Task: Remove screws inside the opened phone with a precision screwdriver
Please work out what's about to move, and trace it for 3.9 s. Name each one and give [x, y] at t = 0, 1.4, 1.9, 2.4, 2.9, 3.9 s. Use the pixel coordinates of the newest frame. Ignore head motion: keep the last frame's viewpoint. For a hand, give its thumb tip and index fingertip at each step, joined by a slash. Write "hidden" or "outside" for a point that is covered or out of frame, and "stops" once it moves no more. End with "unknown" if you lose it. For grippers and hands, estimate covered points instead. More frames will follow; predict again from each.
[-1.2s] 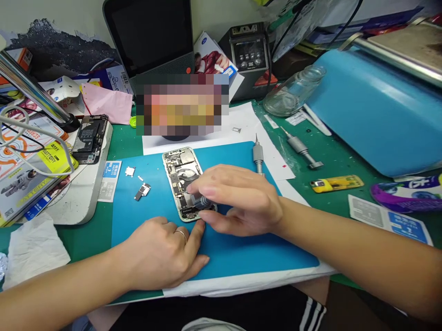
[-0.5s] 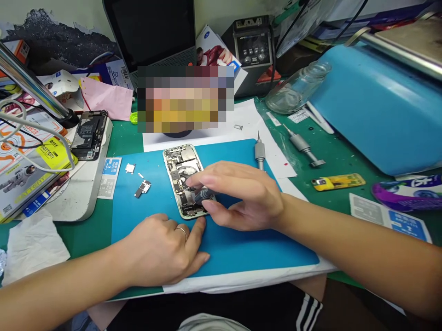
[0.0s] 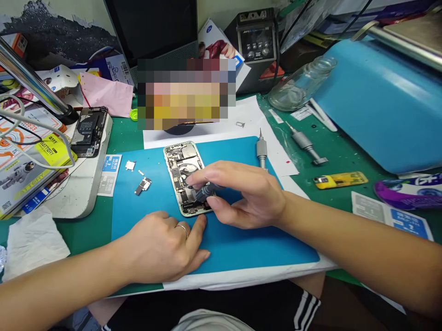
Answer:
dark gray precision screwdriver: [203, 192] [193, 188] [195, 188] [215, 175] [228, 174] [190, 201]
left hand: [209, 251]/[204, 221] [208, 251]/[204, 216] [208, 249]/[203, 217] [205, 251]/[205, 217] [216, 264]/[210, 234] [221, 281]/[213, 239]
right hand: [207, 198]/[198, 178] [190, 198]/[199, 184] [191, 198]/[200, 186] [202, 186]/[223, 161] [210, 183]/[257, 142] [192, 209]/[195, 190]

